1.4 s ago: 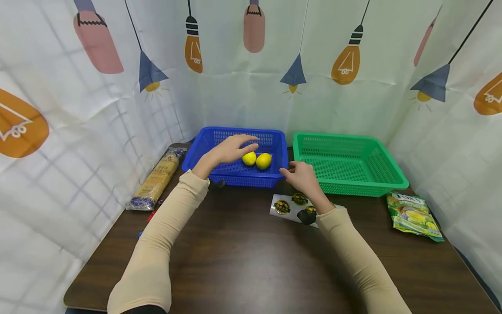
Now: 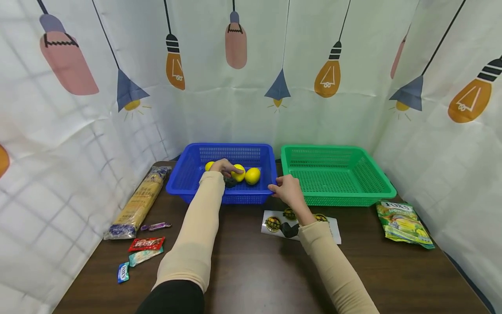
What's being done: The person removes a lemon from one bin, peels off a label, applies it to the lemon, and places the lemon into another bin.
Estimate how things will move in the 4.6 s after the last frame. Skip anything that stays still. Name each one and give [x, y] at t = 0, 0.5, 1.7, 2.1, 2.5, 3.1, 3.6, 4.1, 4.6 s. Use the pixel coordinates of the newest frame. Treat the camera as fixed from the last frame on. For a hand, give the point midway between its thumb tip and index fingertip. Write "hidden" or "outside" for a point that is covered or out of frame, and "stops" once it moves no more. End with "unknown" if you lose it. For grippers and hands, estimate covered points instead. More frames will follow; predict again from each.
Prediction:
yellow lemon: [238, 173] [243, 159] [266, 229] [277, 255] stops
left hand: [229, 170] [235, 157] [262, 229] [273, 258] [275, 257] [267, 221] [270, 215] stops
right hand: [264, 183] [265, 182] [279, 209] [284, 217] [285, 216] [283, 207] [280, 212] [280, 216] [280, 218]

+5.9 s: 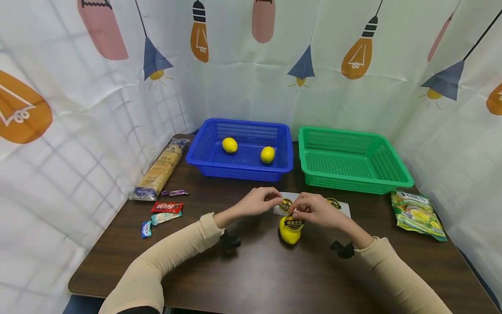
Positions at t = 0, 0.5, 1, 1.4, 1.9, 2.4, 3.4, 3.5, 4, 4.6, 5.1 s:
left hand: [275, 203] [284, 224] [284, 225] [282, 226] [279, 226] [287, 228] [286, 231] [287, 231] [285, 232] [286, 232] [284, 227]

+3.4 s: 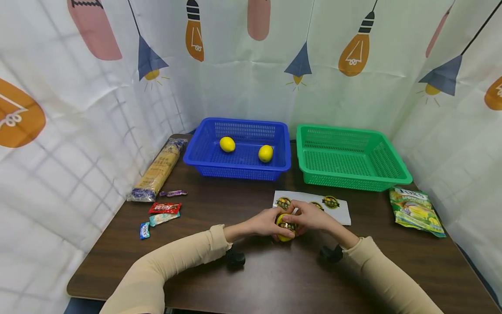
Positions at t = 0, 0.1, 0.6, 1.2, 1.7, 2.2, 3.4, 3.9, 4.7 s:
yellow lemon: [285, 227] [285, 227] [286, 227] [286, 226] [285, 224] [288, 225] [323, 133] [324, 124] [313, 144]
round black and gold sticker: [287, 227] [287, 227] [288, 227] [287, 225] [284, 223] [285, 226] [322, 130] [324, 124] [312, 144]
left hand: [284, 231] [285, 231] [284, 232] [284, 232] [283, 226] [283, 229] [294, 175] [299, 171] [300, 174]
right hand: [278, 219] [279, 219] [280, 217] [280, 216] [279, 220] [281, 225] [317, 128] [319, 120] [307, 143]

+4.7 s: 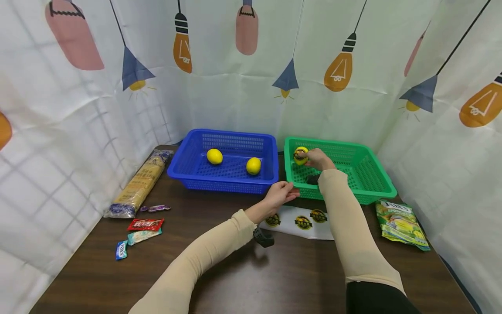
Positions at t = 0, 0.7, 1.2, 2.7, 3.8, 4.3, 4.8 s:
left hand: [288, 186] [288, 187] [288, 187] [267, 209] [246, 183] [243, 143] [243, 138]
right hand: [294, 154] [291, 162] [291, 160] [275, 183] [267, 191] [268, 175] [266, 174]

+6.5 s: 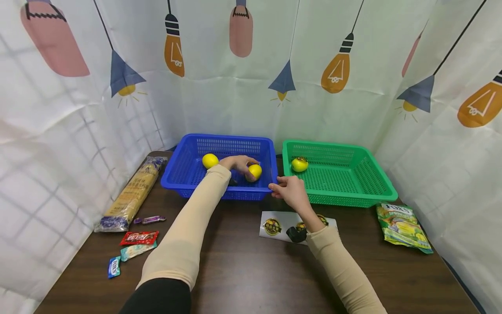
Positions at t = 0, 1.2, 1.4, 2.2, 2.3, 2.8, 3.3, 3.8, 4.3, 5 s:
yellow lemon: [254, 172] [263, 141] [263, 146] [276, 243] [277, 246] [278, 251] stops
left hand: [249, 172] [256, 136] [258, 141] [274, 244] [275, 249] [277, 252] [271, 244] [259, 212] [260, 218] [261, 213]
right hand: [265, 181] [267, 178] [270, 179] [277, 218] [277, 219] [276, 222] [274, 221] [270, 214] [268, 219] [265, 220]

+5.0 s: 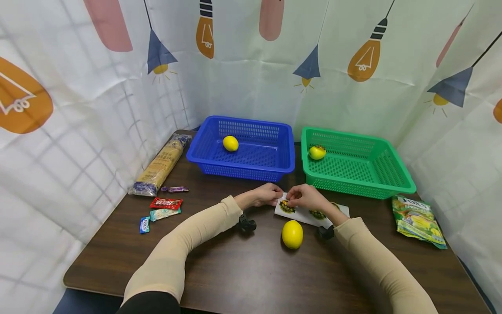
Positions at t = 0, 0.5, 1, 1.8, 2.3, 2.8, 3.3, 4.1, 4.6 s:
round black and gold sticker: [287, 207] [286, 205] [294, 200] [295, 226] [296, 232] stops
left hand: [277, 197] [275, 195] [271, 189] [280, 216] [287, 225] [288, 226] stops
right hand: [280, 203] [283, 202] [291, 195] [286, 220] [286, 223] [288, 224] [285, 228] stops

